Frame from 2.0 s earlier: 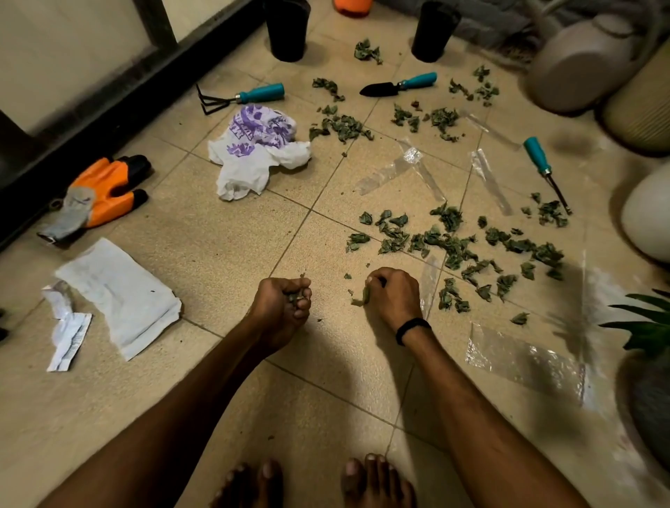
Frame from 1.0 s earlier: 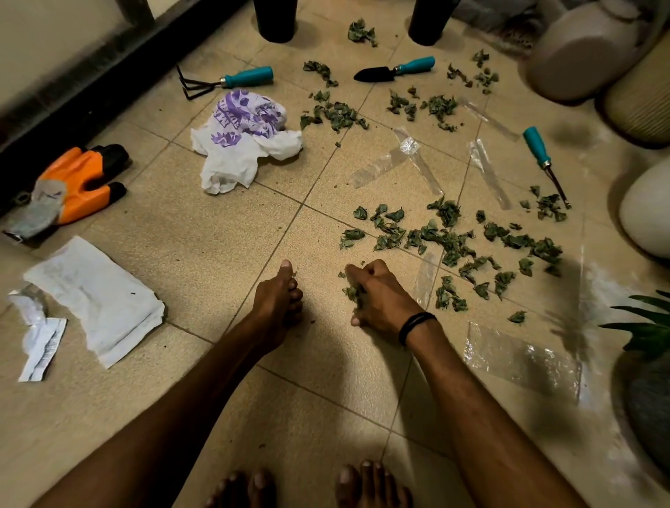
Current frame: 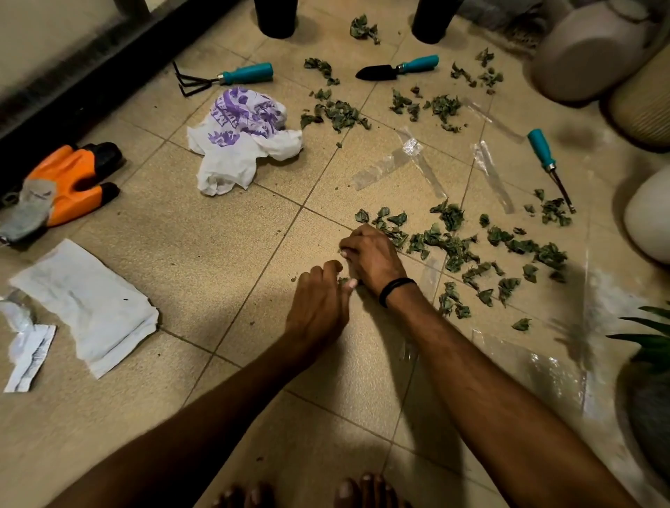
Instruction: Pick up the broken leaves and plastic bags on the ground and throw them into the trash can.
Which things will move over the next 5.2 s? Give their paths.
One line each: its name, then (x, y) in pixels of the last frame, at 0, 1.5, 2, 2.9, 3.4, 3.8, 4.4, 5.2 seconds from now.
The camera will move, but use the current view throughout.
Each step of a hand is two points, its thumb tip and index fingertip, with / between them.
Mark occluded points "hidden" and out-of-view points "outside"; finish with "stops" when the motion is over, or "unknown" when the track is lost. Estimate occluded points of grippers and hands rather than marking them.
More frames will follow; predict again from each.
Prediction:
handful of dried green leaves: hidden (316, 263) hidden hidden hidden (298, 222) hidden hidden
handful of dried green leaves: (394, 234) (391, 236) hidden hidden (421, 230) (390, 249) (344, 277) (359, 246)
left hand: (351, 278)/(338, 268) (328, 252)/(335, 246) (351, 199)/(350, 224) (346, 225)/(346, 222) (349, 238)/(332, 244) (297, 202)/(298, 217) (292, 256)/(281, 264) (267, 245)/(274, 257)
right hand: (348, 251)/(343, 252) (385, 242)/(402, 229) (394, 230)/(395, 236) (388, 206)/(402, 206) (409, 215)/(413, 239) (389, 257)/(394, 258) (335, 274)/(338, 261) (341, 244)/(343, 243)

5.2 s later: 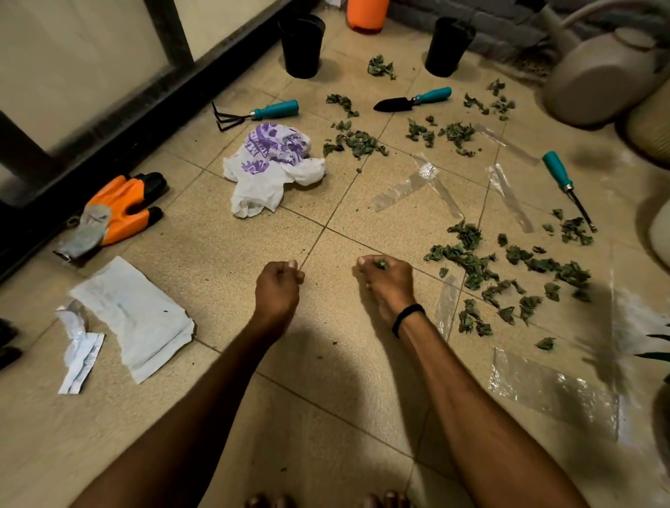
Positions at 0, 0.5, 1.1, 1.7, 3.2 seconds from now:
handful of dried green leaves: hidden (305, 280) (286, 272) outside hidden
handful of dried green leaves: (379, 264) (399, 288) (400, 259) (139, 216) hidden
left hand: (293, 262)/(299, 274) (305, 254)/(312, 268) (283, 241)/(287, 264) outside unknown
right hand: (361, 261)/(363, 260) (387, 288)/(385, 285) (379, 257)/(381, 255) (70, 204)/(65, 203) unknown

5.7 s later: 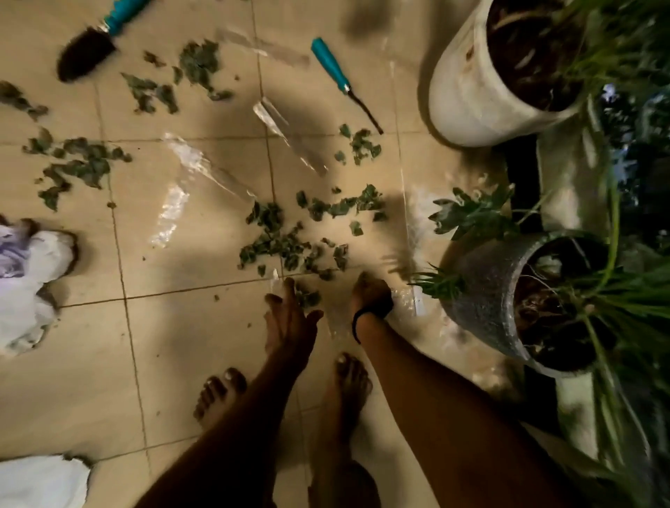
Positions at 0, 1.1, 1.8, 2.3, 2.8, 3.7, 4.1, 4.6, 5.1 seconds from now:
handful of dried green leaves: (306, 296) (289, 281) (281, 272) (254, 252) (244, 250) (258, 213) (268, 223) (188, 255) outside
handful of dried green leaves: (304, 255) (304, 255) (304, 255) (272, 235) (297, 247) (292, 232) (265, 243) (193, 270) hidden
left hand: (323, 311)/(293, 279) (288, 282)/(289, 279) (274, 279)/(288, 257) (239, 255)/(245, 257) (259, 263)/(263, 243) (265, 226)/(265, 200) (269, 236)/(272, 215) (183, 270)/(179, 262) outside
right hand: (363, 276)/(365, 279) (337, 261)/(336, 256) (312, 247)/(313, 242) (283, 258)/(279, 240) (291, 277)/(304, 246) (297, 243)/(302, 223) (295, 253)/(296, 247) (243, 266)/(254, 262) outside

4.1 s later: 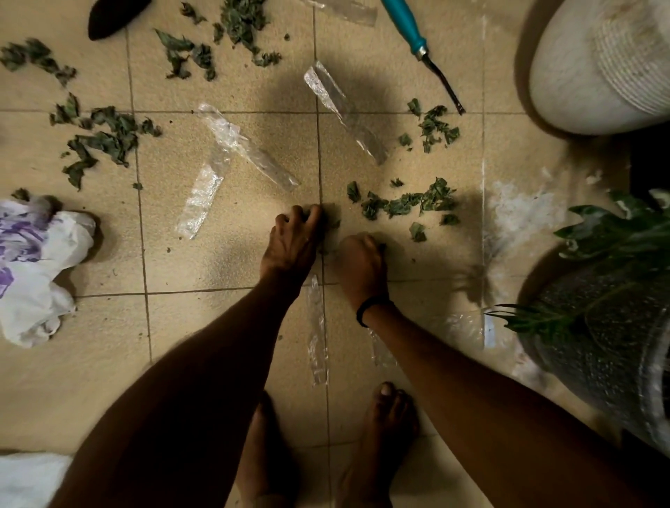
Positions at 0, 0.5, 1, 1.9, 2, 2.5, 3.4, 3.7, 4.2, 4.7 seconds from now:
handful of dried green leaves: (310, 218) (205, 257) hidden hidden hidden outside hidden hidden hidden hidden
handful of dried green leaves: (315, 260) (185, 343) hidden hidden hidden hidden hidden hidden hidden hidden
left hand: (311, 233)/(315, 208) (196, 277)/(193, 266) unknown
right hand: (340, 258)/(342, 249) (275, 278)/(290, 272) unknown

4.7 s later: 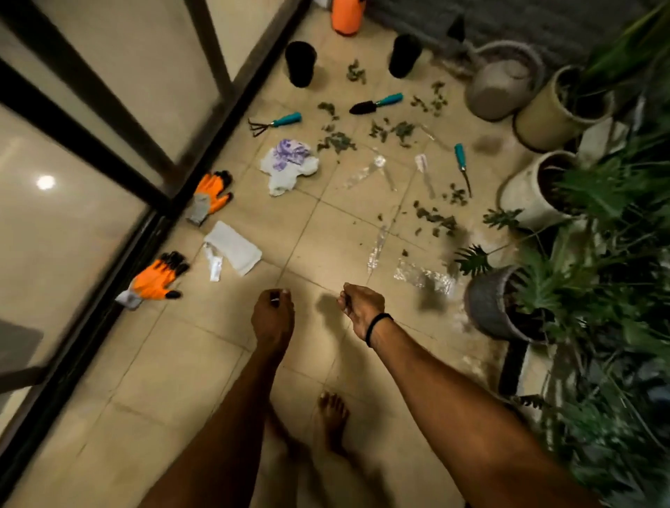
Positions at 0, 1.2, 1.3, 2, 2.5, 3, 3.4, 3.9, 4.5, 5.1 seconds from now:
handful of dried green leaves: (424, 214) (424, 214) (424, 214) (424, 214) (425, 210) (434, 216) (428, 220) (405, 184) (271, 181) outside
handful of dried green leaves: (446, 223) (446, 223) (446, 223) (446, 223) (448, 224) (442, 228) (437, 237) (439, 202) (323, 165) (52, 507)
left hand: (287, 286)/(288, 291) (388, 215)/(382, 210) (389, 212)/(386, 209) (409, 210)/(418, 202) (431, 212)/(426, 214) (433, 224)/(446, 215) (430, 218)/(430, 219) (415, 184)/(410, 183) (281, 174)/(278, 178) outside
right hand: (345, 291)/(346, 291) (403, 244)/(410, 251) (405, 245)/(408, 247) (429, 227)/(430, 226) (446, 226)/(458, 223) (443, 227)/(446, 221) (440, 231)/(437, 234) (439, 194)/(441, 193) (320, 162)/(321, 160) outside

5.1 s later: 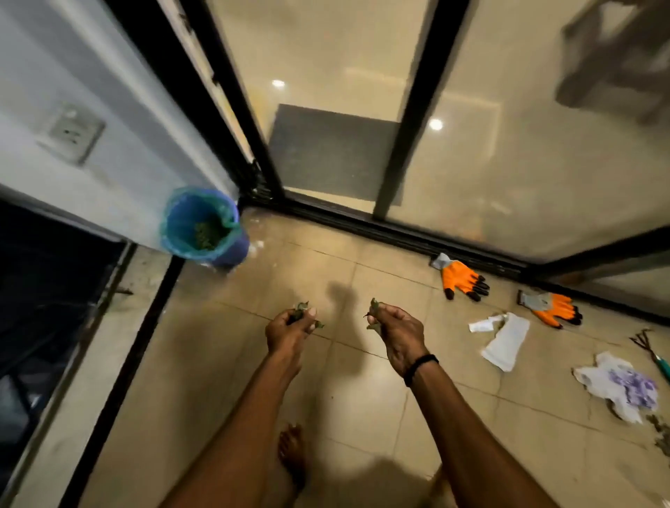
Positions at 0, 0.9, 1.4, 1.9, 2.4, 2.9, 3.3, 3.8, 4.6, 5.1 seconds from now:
handful of dried green leaves: (303, 313) (186, 234) hidden hidden hidden hidden hidden hidden hidden hidden
handful of dried green leaves: (375, 313) (203, 226) hidden hidden hidden hidden hidden hidden hidden hidden
left hand: (315, 313)/(309, 314) (177, 228)/(177, 232) (180, 219)/(179, 222) (284, 235)/(282, 238) (522, 383)/(502, 377) outside outside outside outside outside
right hand: (370, 308)/(371, 309) (202, 224)/(202, 220) (227, 219)/(236, 214) (330, 258)/(331, 254) (550, 445)/(550, 437) outside outside outside outside outside

